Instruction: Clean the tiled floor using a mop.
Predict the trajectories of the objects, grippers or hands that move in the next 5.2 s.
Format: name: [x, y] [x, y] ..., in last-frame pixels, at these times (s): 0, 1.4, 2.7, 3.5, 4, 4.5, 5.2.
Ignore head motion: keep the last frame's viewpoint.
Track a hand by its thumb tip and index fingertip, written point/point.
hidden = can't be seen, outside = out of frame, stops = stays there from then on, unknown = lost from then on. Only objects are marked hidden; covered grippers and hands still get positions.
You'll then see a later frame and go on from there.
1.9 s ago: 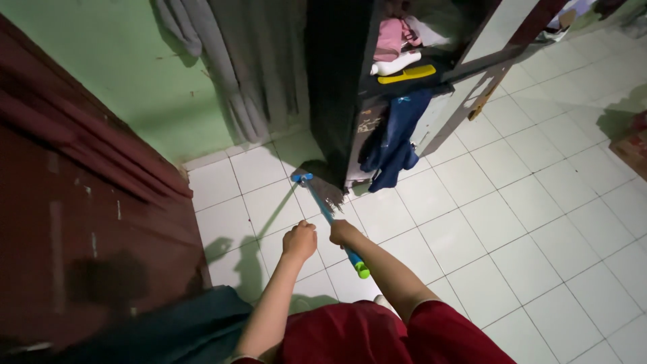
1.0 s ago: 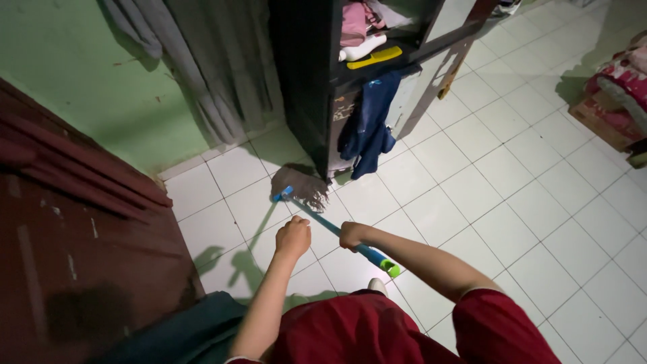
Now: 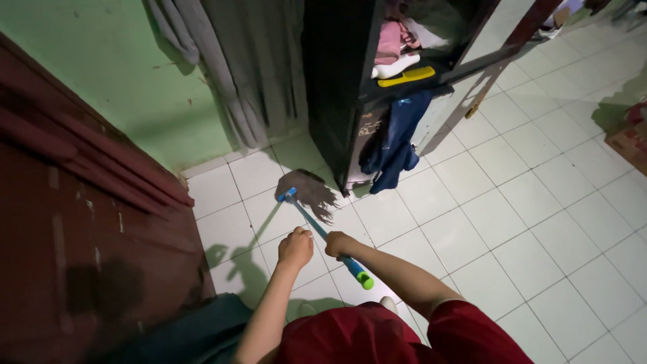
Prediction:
string mop with blue handle: [310, 220] [332, 246] [313, 223] [324, 244] [308, 235] [301, 231] [315, 262]
left hand: [311, 237]/[309, 237] [328, 231]/[327, 224] [316, 246]/[314, 242] [320, 252]/[319, 247] [311, 255]/[310, 250] [306, 254]/[304, 249] [306, 260]/[304, 255]
right hand: [331, 249]/[333, 253] [358, 272]/[363, 276] [339, 261]/[341, 258] [352, 267]/[358, 271] [332, 259]/[336, 262] [331, 263]/[334, 261] [353, 282]/[355, 281]

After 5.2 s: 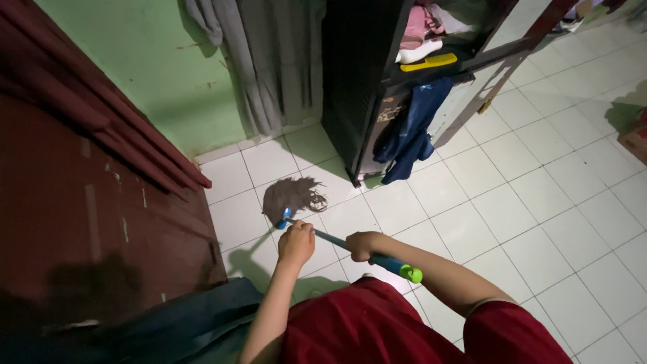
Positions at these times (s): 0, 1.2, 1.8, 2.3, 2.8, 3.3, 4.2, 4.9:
string mop with blue handle: [321, 235] [306, 211] [306, 209] [312, 209] [319, 213] [324, 216] [271, 226] [289, 226]
left hand: [313, 231]/[311, 228] [315, 231]/[312, 226] [337, 229]/[337, 218] [342, 224]/[342, 219] [357, 229]/[355, 226] [357, 232]/[359, 226] [314, 231]/[313, 222] [327, 228]/[325, 233]
right hand: [357, 255]/[359, 255] [337, 234]/[335, 233] [356, 226]/[351, 229] [360, 228]/[371, 229] [388, 227]/[401, 234] [399, 231]/[405, 233] [347, 217]/[351, 219] [346, 218]/[351, 232]

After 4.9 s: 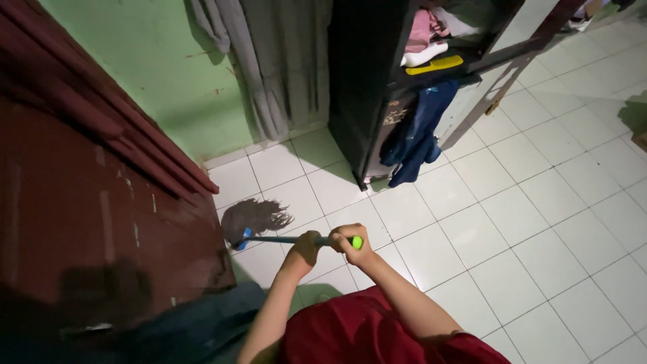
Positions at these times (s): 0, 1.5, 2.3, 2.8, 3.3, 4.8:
string mop with blue handle: [280, 240] [364, 238] [410, 253] [419, 263] [403, 255] [400, 257]
left hand: [319, 242]/[317, 246] [395, 259]/[397, 254] [421, 270]/[418, 268] [431, 275]/[427, 271] [415, 271]/[412, 267] [395, 272]/[394, 266]
right hand: [337, 233]/[342, 248] [423, 256]/[429, 268] [481, 265]/[487, 285] [479, 287]/[477, 306] [460, 286]/[456, 303] [431, 277]/[434, 282]

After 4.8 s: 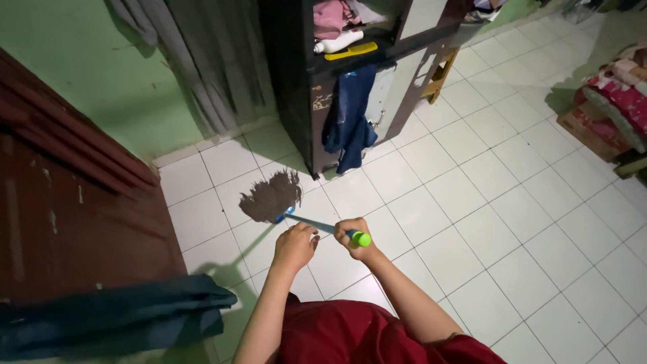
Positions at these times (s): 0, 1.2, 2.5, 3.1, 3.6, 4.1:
string mop with blue handle: [308, 221] [313, 239] [298, 277] [316, 320] [308, 321] [284, 285]
left hand: [315, 238]/[315, 233] [314, 252]/[312, 248] [304, 298]/[303, 292] [308, 311]/[306, 304] [308, 317]/[305, 310] [302, 317]/[299, 310]
right hand: [337, 235]/[345, 239] [357, 253]/[362, 260] [330, 289]/[335, 294] [369, 342]/[376, 347] [344, 343]/[347, 340] [320, 308]/[325, 316]

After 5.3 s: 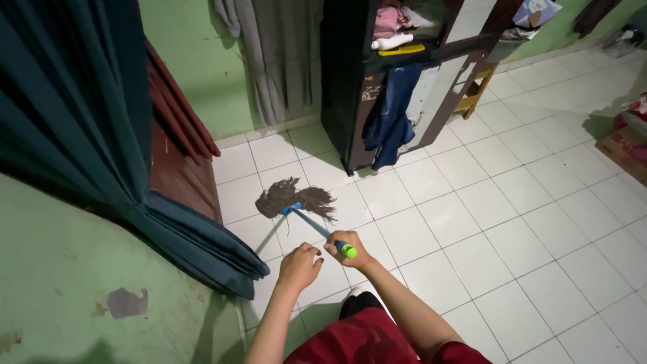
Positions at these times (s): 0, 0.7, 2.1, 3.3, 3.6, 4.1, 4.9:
string mop with blue handle: [312, 223] [309, 229] [319, 248] [316, 254] [328, 264] [341, 273] [323, 259]
left hand: [321, 260]/[318, 256] [319, 265]/[316, 261] [321, 275]/[318, 270] [328, 282]/[325, 276] [338, 283]/[334, 277] [341, 286]/[337, 282] [339, 296]/[336, 291]
right hand: [325, 245]/[331, 247] [326, 248]/[324, 244] [348, 263]/[344, 266] [348, 281]/[345, 281] [362, 297]/[357, 298] [373, 295]/[373, 296] [353, 274]/[350, 275]

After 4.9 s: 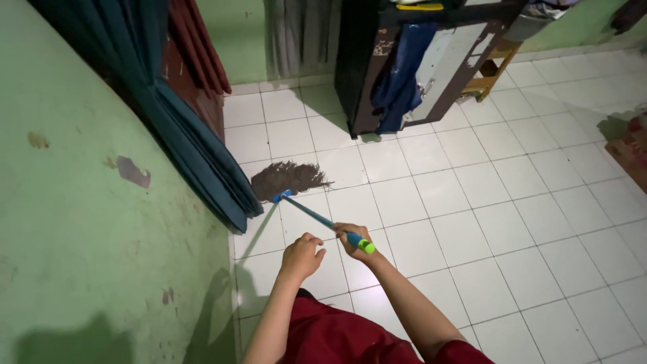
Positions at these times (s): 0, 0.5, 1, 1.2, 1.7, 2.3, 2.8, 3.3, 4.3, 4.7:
string mop with blue handle: [312, 214] [288, 208] [270, 196] [264, 194] [256, 215] [260, 239] [250, 231] [250, 208] [255, 225] [283, 245]
left hand: [323, 250]/[321, 246] [302, 242]/[300, 237] [275, 235]/[273, 229] [267, 238]/[266, 233] [265, 237]/[264, 232] [264, 236]/[263, 230] [255, 235]/[255, 229] [256, 239]/[256, 234] [260, 250]/[262, 244] [284, 266]/[285, 261]
right hand: [340, 231]/[337, 233] [308, 226]/[304, 223] [284, 214]/[283, 213] [279, 214]/[278, 214] [278, 237]/[274, 237] [278, 260]/[274, 261] [265, 253]/[262, 255] [262, 230]/[260, 227] [273, 254]/[269, 253] [304, 277]/[301, 276]

